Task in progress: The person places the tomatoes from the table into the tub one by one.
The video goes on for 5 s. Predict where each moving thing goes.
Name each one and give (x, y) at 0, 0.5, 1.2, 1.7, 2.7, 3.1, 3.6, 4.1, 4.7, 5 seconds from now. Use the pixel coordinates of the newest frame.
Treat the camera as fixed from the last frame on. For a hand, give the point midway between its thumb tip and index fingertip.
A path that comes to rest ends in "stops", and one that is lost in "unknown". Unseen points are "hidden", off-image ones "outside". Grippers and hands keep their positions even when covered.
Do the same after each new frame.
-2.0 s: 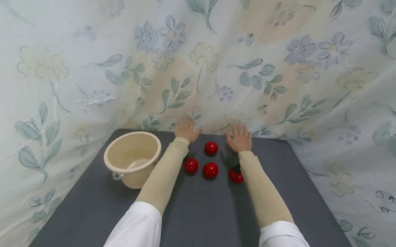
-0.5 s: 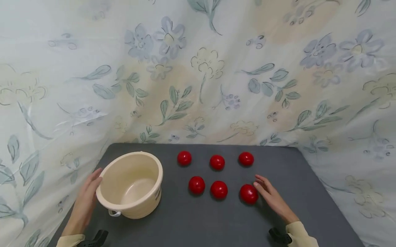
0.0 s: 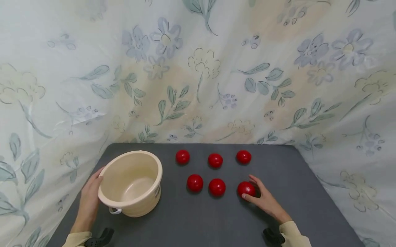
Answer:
cream plastic tub: (131, 183) (134, 184) (138, 183) (141, 180) (152, 176) stops
red tomato: (246, 190) (249, 188) (251, 158) (247, 131) (217, 115) (193, 122) (169, 142) (160, 159) (161, 162) (161, 181)
left hand: (102, 170) (103, 173) (109, 172) (112, 170) (123, 164) (124, 163) stops
right hand: (248, 185) (247, 185) (251, 154) (246, 128) (215, 112) (191, 119) (167, 142) (156, 162) (156, 168) (156, 169)

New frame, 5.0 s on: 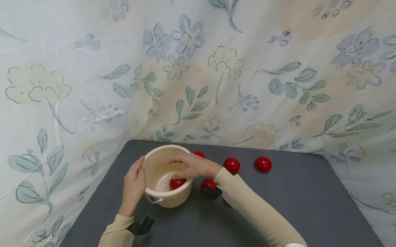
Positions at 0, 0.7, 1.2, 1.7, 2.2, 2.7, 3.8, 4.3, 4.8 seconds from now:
red tomato: (233, 197) (233, 197) (233, 197) (233, 197) (233, 197) (233, 197) (237, 193) (236, 190) (239, 180)
right hand: (171, 171) (187, 158) (240, 150) (242, 172) (235, 180) (234, 184) (229, 193) (231, 190) (235, 180)

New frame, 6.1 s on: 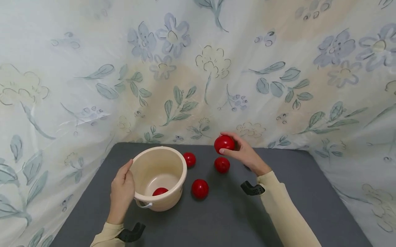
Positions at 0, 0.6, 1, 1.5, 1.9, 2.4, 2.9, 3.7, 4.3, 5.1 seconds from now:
red tomato: (224, 145) (216, 136) (206, 130) (186, 131) (172, 138) (165, 150) (165, 163) (163, 171) (173, 181) (173, 181)
right hand: (222, 142) (214, 132) (204, 127) (181, 128) (166, 136) (159, 150) (157, 164) (163, 160) (204, 155) (196, 181)

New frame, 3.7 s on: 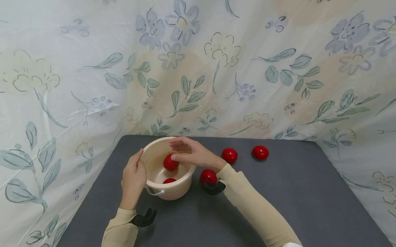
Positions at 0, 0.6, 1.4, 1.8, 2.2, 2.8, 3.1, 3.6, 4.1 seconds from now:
red tomato: (171, 163) (181, 173) stops
red tomato: (208, 178) (208, 178) (208, 178) (208, 178) (211, 169) (217, 158) (216, 154) (212, 134) (205, 116)
right hand: (174, 150) (213, 145) (205, 172) (204, 178) (207, 168) (213, 155) (214, 151) (210, 131) (202, 113)

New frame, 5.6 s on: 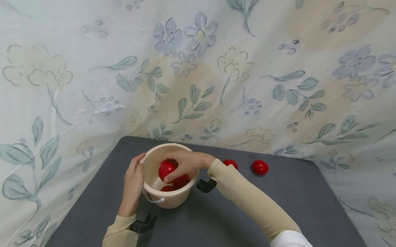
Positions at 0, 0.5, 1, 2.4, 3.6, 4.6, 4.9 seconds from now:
red tomato: (260, 167) (260, 167) (260, 167) (260, 167) (262, 162) (271, 127) (264, 121)
right hand: (164, 172) (165, 166) (196, 128) (269, 153) (261, 157) (270, 122) (262, 116)

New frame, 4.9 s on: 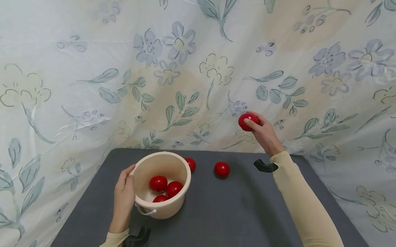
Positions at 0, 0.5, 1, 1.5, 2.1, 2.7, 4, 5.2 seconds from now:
red tomato: (248, 122) (224, 121) (194, 129) (175, 152) (171, 167) (171, 192) stops
right hand: (247, 116) (223, 116) (193, 126) (172, 149) (167, 156) (173, 154) (225, 158) (216, 168)

